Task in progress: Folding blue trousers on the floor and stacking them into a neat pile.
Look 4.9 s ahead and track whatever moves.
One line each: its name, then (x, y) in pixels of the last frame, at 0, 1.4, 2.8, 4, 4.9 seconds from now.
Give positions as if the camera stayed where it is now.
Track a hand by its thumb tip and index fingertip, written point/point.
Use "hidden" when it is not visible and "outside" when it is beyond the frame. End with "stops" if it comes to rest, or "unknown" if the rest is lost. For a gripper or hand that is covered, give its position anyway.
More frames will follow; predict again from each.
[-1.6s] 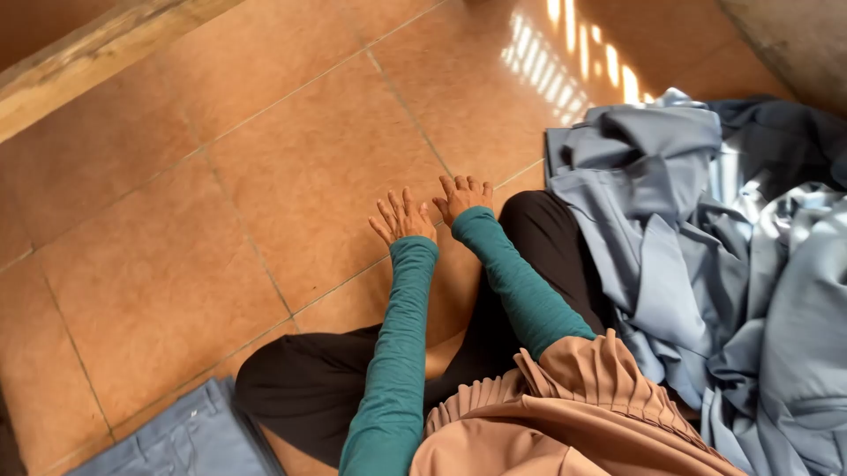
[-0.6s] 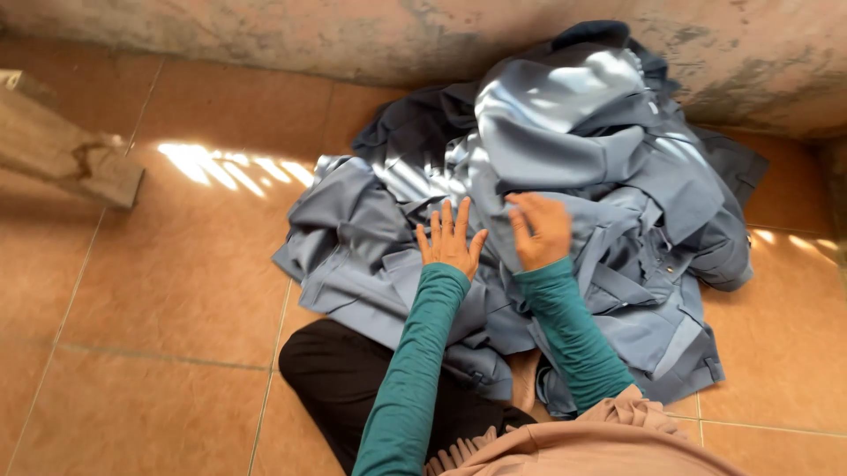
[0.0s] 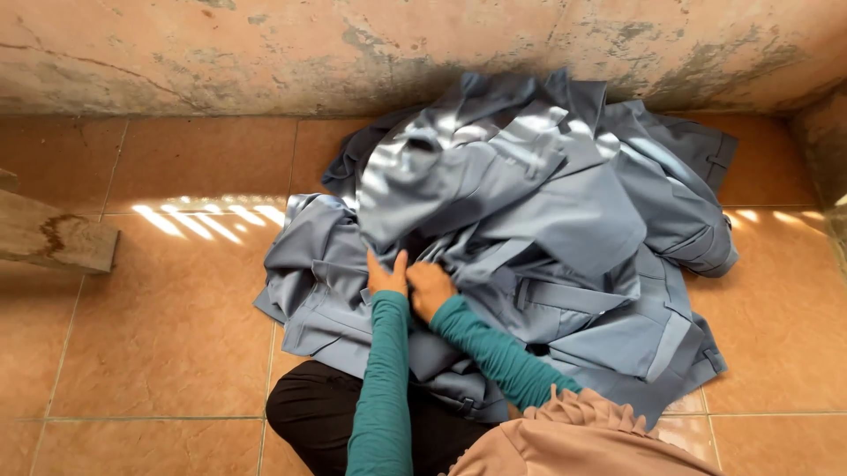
blue trousers: (463, 192) (370, 297) (319, 376) (346, 282) (320, 333)
left hand: (405, 249)/(372, 242) (226, 416)/(234, 409) outside outside outside
right hand: (417, 286)/(404, 274) (462, 257)/(433, 253) (266, 343)/(221, 314) (301, 357)/(301, 347) outside

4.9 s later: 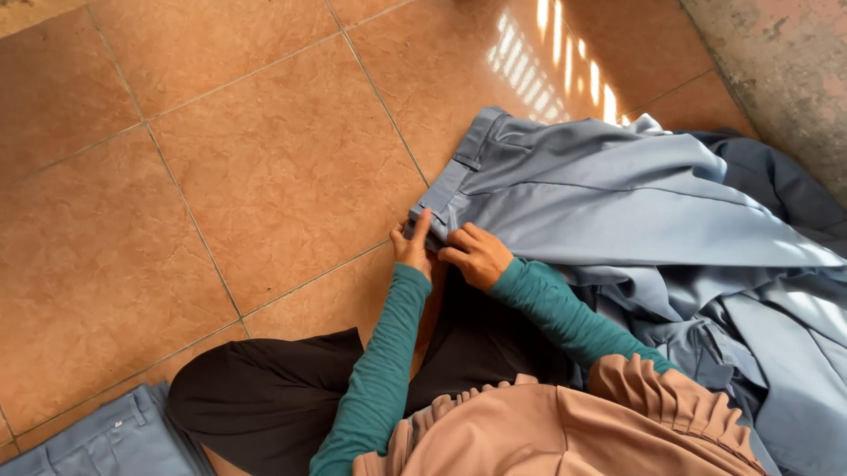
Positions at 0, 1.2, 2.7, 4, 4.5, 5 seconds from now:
blue trousers: (609, 198) (323, 214) (239, 260) (187, 280) (211, 274) (184, 277)
left hand: (427, 207)/(408, 215) (141, 314)/(112, 363) (118, 346)/(144, 366) (74, 364)/(105, 352) (247, 291)/(247, 311) (161, 302)/(173, 297)
right hand: (444, 254)/(441, 254) (335, 295)/(317, 279) (355, 275)/(347, 267) (367, 186)/(359, 180) (384, 219)/(374, 204) (330, 303)/(325, 294)

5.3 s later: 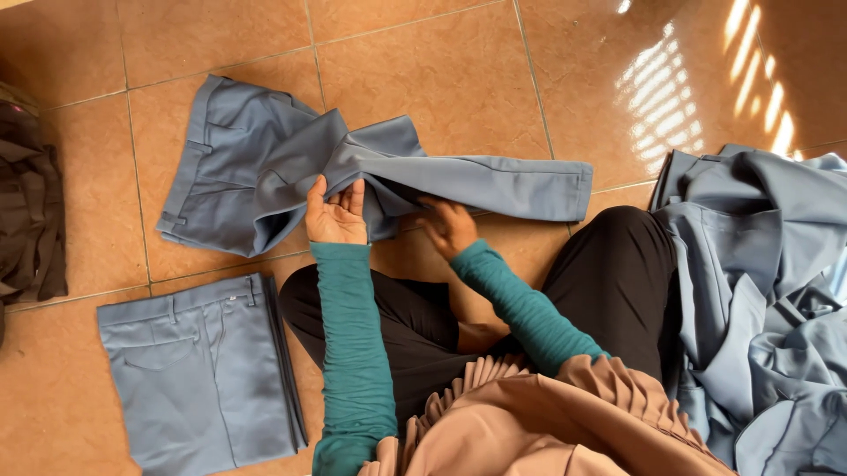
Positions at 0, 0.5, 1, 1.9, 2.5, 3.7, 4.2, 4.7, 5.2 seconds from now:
blue trousers: (337, 172) (335, 178) (328, 200) (304, 149) (365, 188) (374, 178) (373, 176) (426, 193) (411, 196)
left hand: (319, 176)/(324, 176) (295, 180)/(305, 182) (263, 205)/(273, 206) (151, 194)/(166, 169) (354, 250)/(346, 264) (417, 242)/(413, 237) (417, 241)/(413, 224) (498, 249)/(497, 241) (521, 215)/(523, 207)
right hand: (416, 223)/(421, 200) (475, 246)/(474, 238) (474, 274)/(474, 256) (586, 96)/(566, 59) (589, 177)/(586, 168) (574, 143)/(584, 139) (554, 175)/(577, 169) (707, 124)/(698, 115) (572, 120)/(598, 83)

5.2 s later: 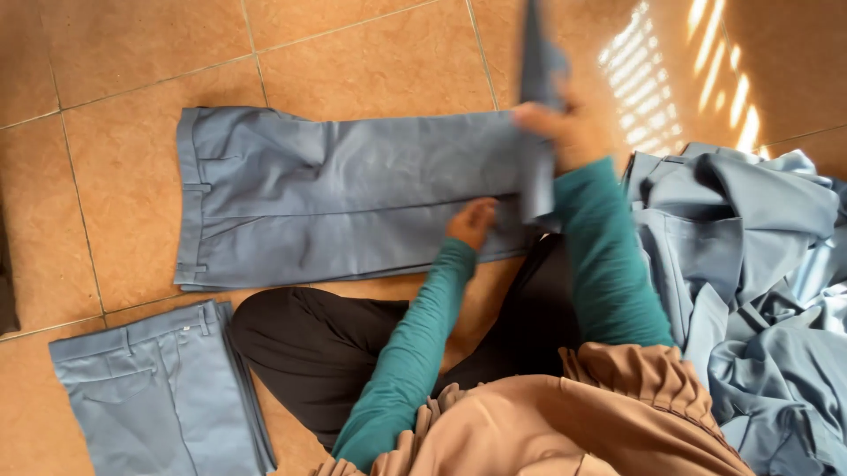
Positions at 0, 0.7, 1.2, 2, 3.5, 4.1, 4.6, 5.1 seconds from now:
blue trousers: (371, 198) (363, 183) (360, 184) (358, 181) (413, 179) (409, 187) (428, 167) (451, 161)
left hand: (489, 212)/(491, 203) (381, 222)/(367, 209) (374, 208)/(360, 198) (391, 226)/(365, 196) (503, 276)/(494, 270) (521, 130)/(515, 128) (521, 111)/(513, 114) (444, 86)/(421, 67)
right hand: (525, 119)/(552, 78) (530, 177)/(553, 155) (478, 204)/(462, 195) (520, 212)/(518, 211) (458, 234)/(449, 213) (485, 233)/(501, 217) (494, 226)/(500, 236) (532, 191)/(555, 167)

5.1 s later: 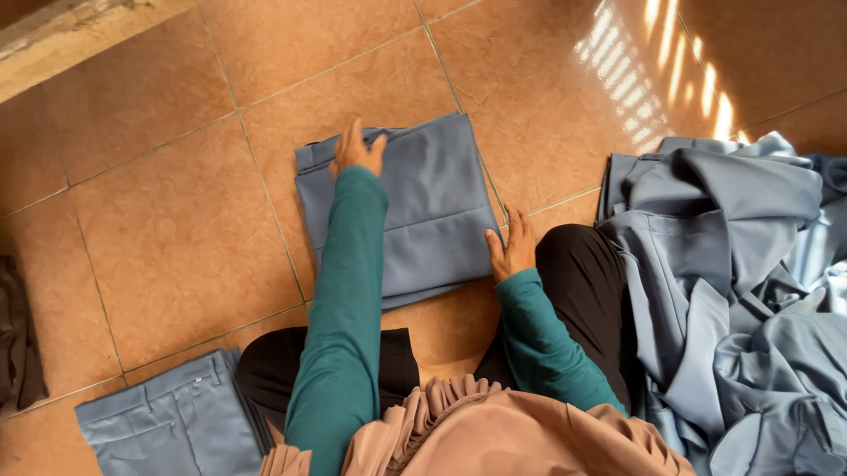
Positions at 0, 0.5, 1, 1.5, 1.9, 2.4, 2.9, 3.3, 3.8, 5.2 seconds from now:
blue trousers: (400, 212) (409, 204) (413, 219) (327, 272) (392, 220) (409, 200) (408, 209) (415, 213) (411, 184) (413, 170)
left hand: (383, 136)/(359, 120) (362, 251)/(327, 252) (372, 265)/(368, 264) (301, 288)/(305, 273) (381, 191)/(365, 171) (342, 264)/(333, 264) (318, 247)/(322, 253) (335, 192)/(316, 200) (304, 154)/(308, 164) (423, 217)/(406, 191)
right hand: (485, 232)/(507, 205) (468, 269)/(461, 232) (484, 280)/(463, 231) (422, 305)/(411, 274) (448, 276)/(467, 245) (492, 236)/(495, 213) (492, 185)/(495, 186) (484, 145)/(507, 146) (503, 118)/(508, 119) (451, 206)/(459, 180)

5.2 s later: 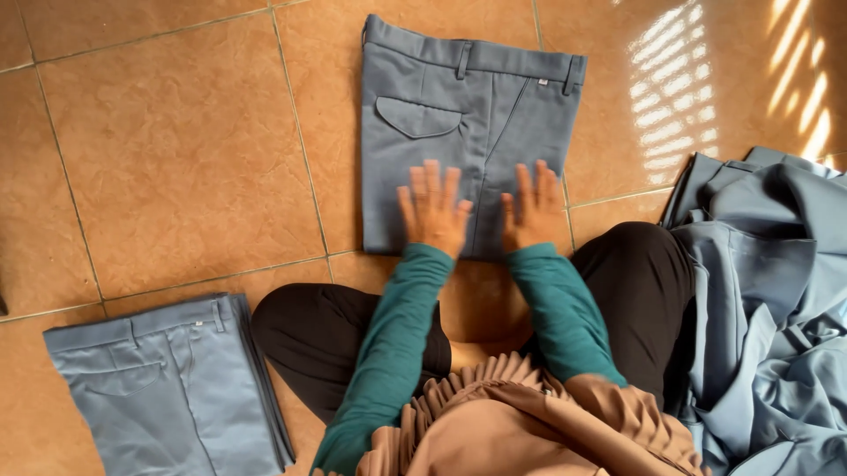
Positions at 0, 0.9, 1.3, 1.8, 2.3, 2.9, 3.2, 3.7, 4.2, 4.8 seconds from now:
blue trousers: (466, 145) (464, 148) (456, 157) (460, 154) (467, 162) (295, 219) (154, 368) (204, 385) (181, 428) (184, 418)
left hand: (467, 201)/(456, 169) (365, 253)/(357, 245) (361, 250)/(357, 250) (376, 201)/(351, 194) (407, 187)/(377, 191) (217, 229)/(167, 222) (104, 419)/(68, 431) (159, 431)/(135, 440) (175, 416)/(135, 431) (246, 372)/(210, 375)
right hand: (501, 193)/(517, 167) (538, 227)/(560, 205) (517, 240)/(529, 229) (534, 197)/(556, 191) (524, 189)/(542, 181) (343, 201)/(353, 169) (220, 348)/(227, 307) (260, 416)/(272, 376) (261, 373)/(267, 328) (257, 356)/(228, 342)

